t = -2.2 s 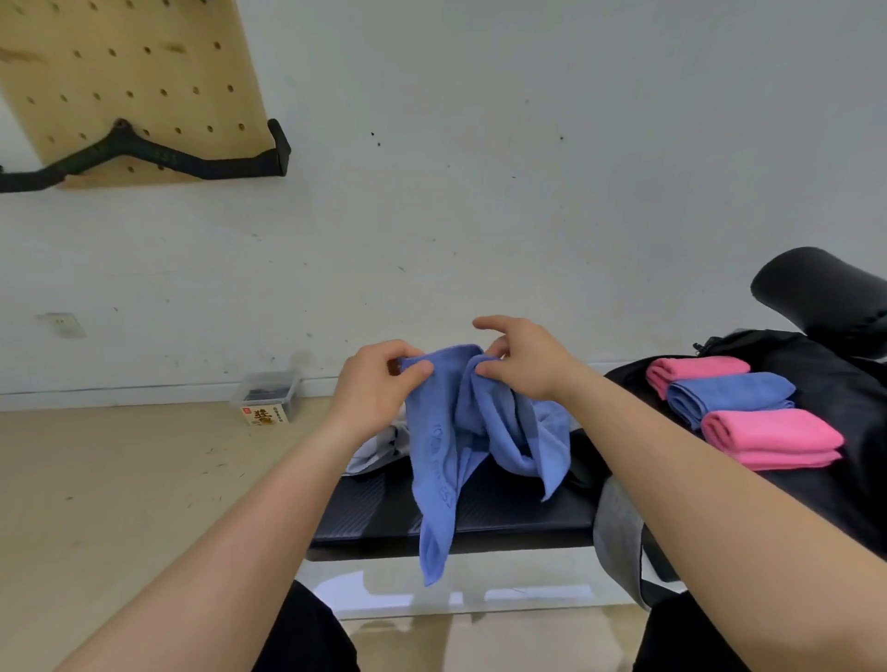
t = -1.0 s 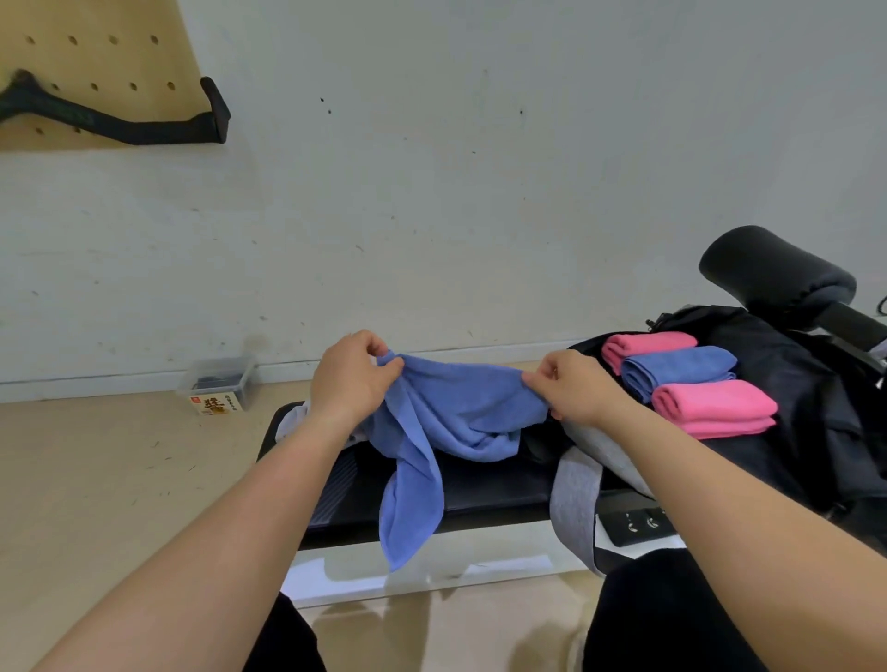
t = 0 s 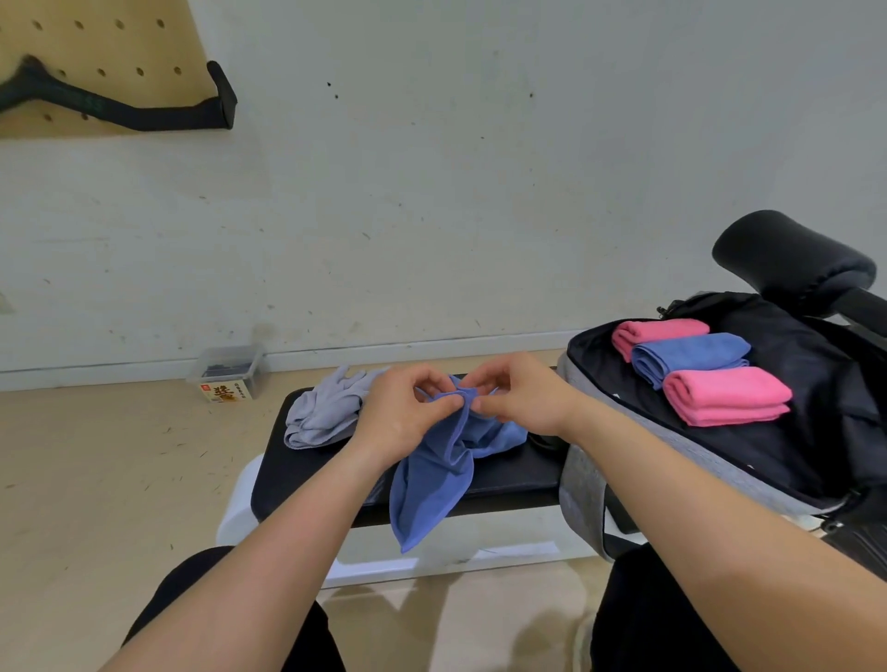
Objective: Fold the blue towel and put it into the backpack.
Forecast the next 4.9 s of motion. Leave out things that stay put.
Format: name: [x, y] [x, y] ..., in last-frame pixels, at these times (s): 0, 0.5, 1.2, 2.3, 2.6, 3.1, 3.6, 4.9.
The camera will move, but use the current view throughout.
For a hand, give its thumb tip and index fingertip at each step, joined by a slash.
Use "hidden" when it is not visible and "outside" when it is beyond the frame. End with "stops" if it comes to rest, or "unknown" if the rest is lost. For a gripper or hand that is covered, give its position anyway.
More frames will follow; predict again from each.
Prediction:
blue towel: [448, 450] [448, 453] [497, 390] [482, 380] [475, 386] [482, 396] [474, 371] [436, 383]
left hand: [462, 397]/[456, 393] [469, 389]/[454, 394] [448, 376]/[432, 412] [361, 383]/[371, 371] [333, 362]/[345, 353] [355, 378]/[371, 386] [346, 299]/[360, 305] [332, 301]/[338, 305]
right hand: [472, 401]/[461, 394] [465, 397]/[463, 394] [508, 249]/[484, 254] [572, 256]/[555, 254] [589, 269]/[574, 268] [606, 301]/[596, 302] [608, 277]/[606, 269] [538, 295]/[526, 294]

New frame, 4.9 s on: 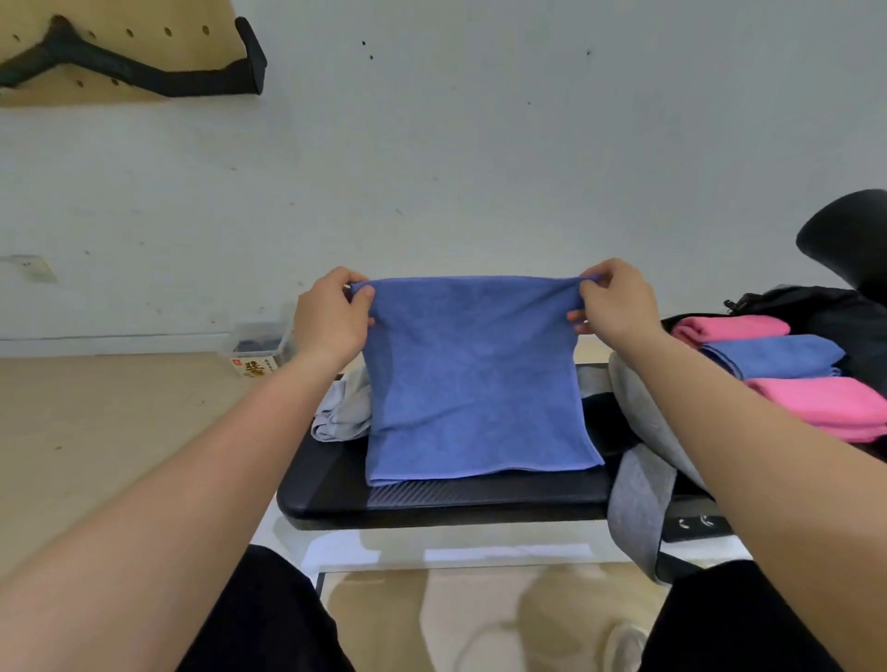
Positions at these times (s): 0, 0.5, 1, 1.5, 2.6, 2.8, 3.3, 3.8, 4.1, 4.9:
blue towel: [475, 381] [482, 429] [460, 433] [458, 430] [462, 432] [462, 432] [452, 429] [491, 365] [516, 361] [508, 404]
left hand: [364, 287]/[370, 291] [390, 452]/[388, 458] [585, 457]/[561, 432] [550, 416]/[546, 415] [573, 422]/[580, 418] [572, 421]/[582, 413] [544, 421]/[551, 420] [445, 268]/[447, 262] [422, 217]/[425, 207] [472, 303]/[469, 301]
right hand: [597, 287]/[581, 284] [581, 430]/[579, 415] [603, 420]/[568, 400] [577, 450]/[585, 430] [588, 426]/[587, 422] [585, 430]/[583, 413] [582, 431]/[568, 383] [561, 306]/[568, 301] [578, 210]/[584, 218] [539, 291]/[545, 296]

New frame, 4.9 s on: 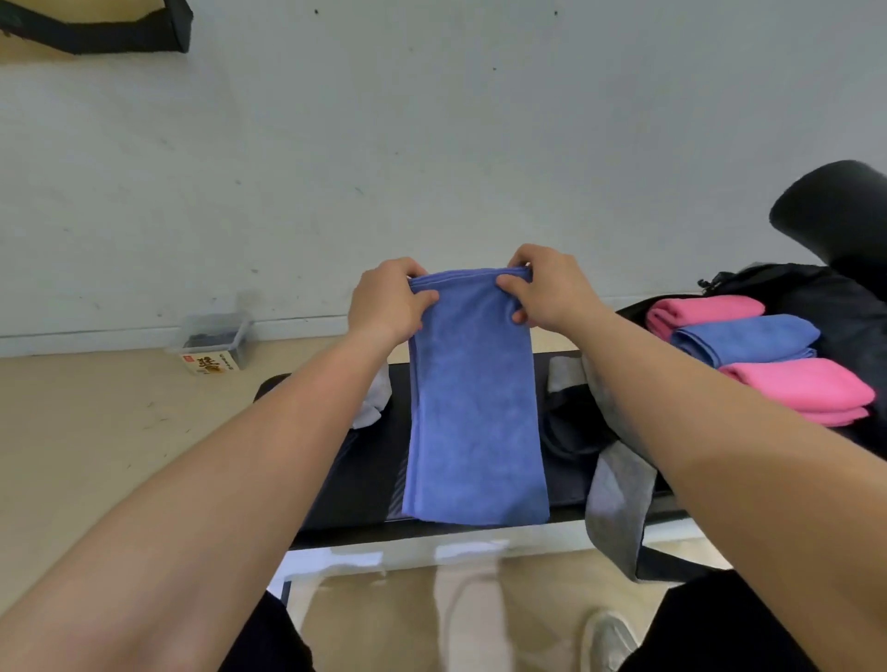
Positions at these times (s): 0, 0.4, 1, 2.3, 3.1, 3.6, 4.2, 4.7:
blue towel: [474, 402] [470, 426] [471, 440] [472, 417] [478, 454] [484, 452] [476, 457] [825, 401]
left hand: [432, 291]/[428, 288] [432, 371]/[431, 365] [458, 441]/[440, 448] [430, 390]/[431, 370] [426, 463]/[432, 450] [462, 409]/[458, 411] [461, 444]/[456, 412] [766, 368]/[737, 342]
right hand: [506, 276]/[512, 281] [530, 364]/[526, 357] [509, 435]/[508, 433] [497, 399]/[507, 373] [513, 456]/[527, 456] [479, 445]/[508, 429] [487, 451]/[485, 406] [799, 364]/[804, 349]

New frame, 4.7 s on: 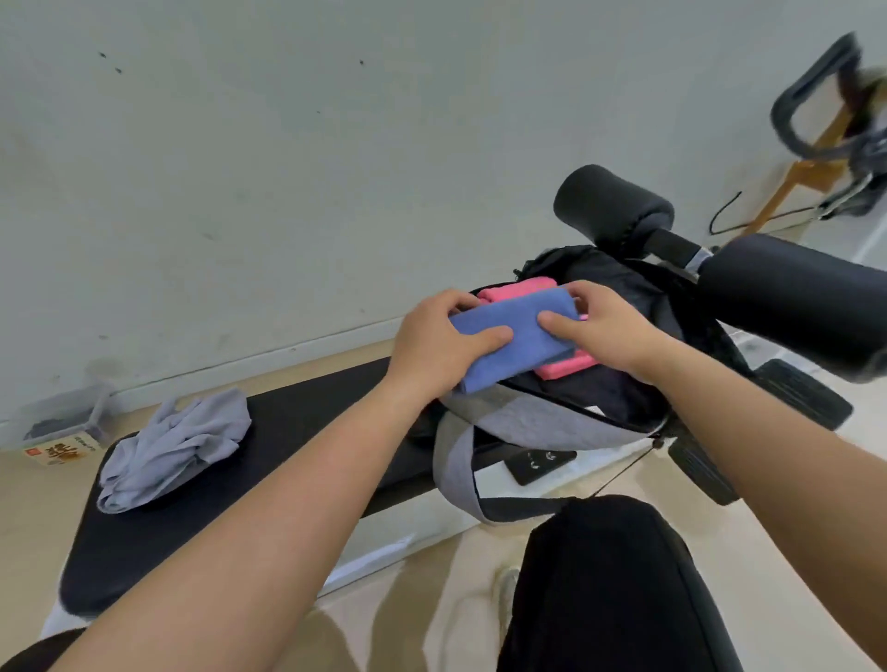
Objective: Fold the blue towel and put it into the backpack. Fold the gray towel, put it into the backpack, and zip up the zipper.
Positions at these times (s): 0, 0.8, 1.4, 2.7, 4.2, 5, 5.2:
blue towel: [516, 339] [571, 391] [570, 381] [616, 377] stops
gray towel: [173, 448] [173, 448] [173, 448] [173, 448] [243, 426] [248, 385] [264, 354]
left hand: [505, 326]/[487, 312] [565, 404]/[540, 407] [554, 413]/[533, 413] [356, 355]/[346, 330] [209, 390]/[223, 402] [144, 335]/[161, 346] [111, 246]/[97, 284]
right hand: [538, 320]/[546, 308] [636, 385]/[632, 371] [560, 389]/[594, 340] [353, 340]/[365, 312] [226, 398]/[226, 385] [292, 292]/[277, 301] [265, 188]/[249, 198]

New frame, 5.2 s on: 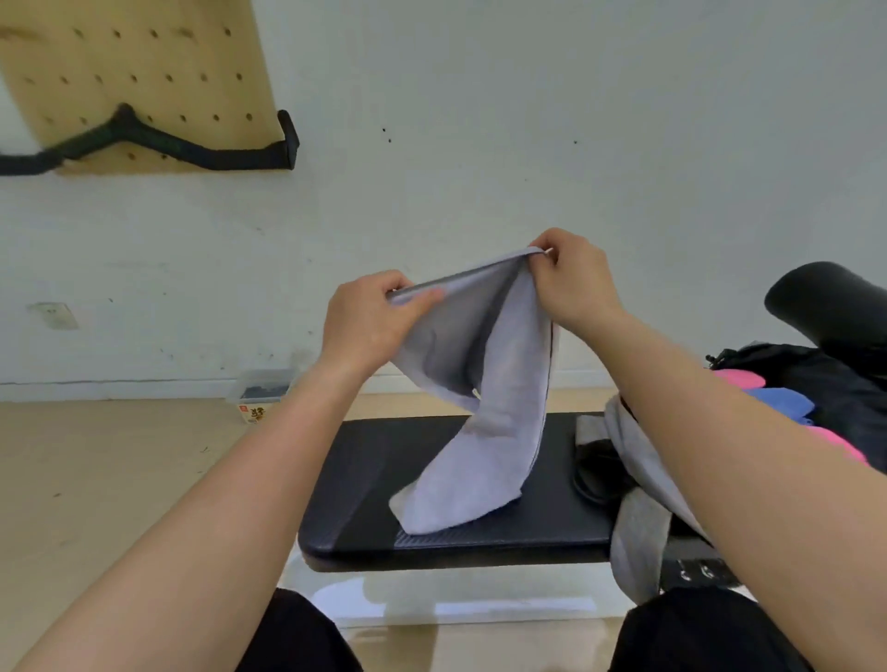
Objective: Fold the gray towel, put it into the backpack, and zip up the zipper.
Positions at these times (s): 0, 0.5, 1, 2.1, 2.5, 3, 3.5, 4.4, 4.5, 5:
gray towel: [492, 388] [468, 451] [447, 428] [468, 460] [467, 465] [468, 463] [476, 458] [465, 457] [465, 458] [486, 456]
left hand: [434, 285]/[411, 309] [484, 373]/[468, 339] [416, 311]/[414, 318] [469, 456]/[467, 451] [460, 460]/[486, 453] [502, 450]/[499, 452] [509, 440]/[503, 445] [496, 442]/[493, 450] [495, 442]/[492, 451] [477, 423]/[477, 419]
right hand: [541, 255]/[526, 261] [492, 359]/[499, 372] [517, 385]/[522, 399] [502, 449]/[514, 466] [515, 465]/[499, 438] [509, 444]/[509, 436] [517, 440]/[522, 443] [498, 446]/[506, 448] [496, 444]/[503, 448] [492, 396]/[492, 408]

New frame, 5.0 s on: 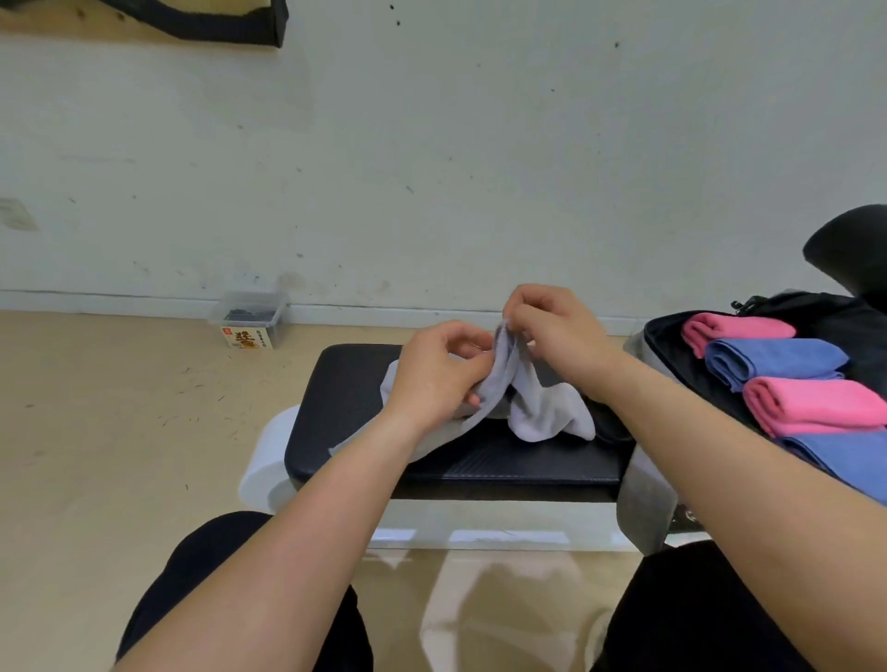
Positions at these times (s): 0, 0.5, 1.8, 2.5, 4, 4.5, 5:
gray towel: [496, 388] [489, 368] [502, 341] [491, 317] [482, 413] [491, 409] [496, 409]
left hand: [495, 348]/[494, 344] [469, 309]/[471, 305] [329, 324]/[339, 323] [332, 227]/[338, 215] [402, 333]/[396, 318] [358, 475]/[389, 469] [397, 434]/[392, 430]
right hand: [514, 318]/[513, 333] [505, 266]/[497, 270] [623, 222]/[615, 226] [647, 200]/[636, 201] [549, 332]/[547, 331] [448, 441]/[423, 426] [447, 437]/[426, 413]

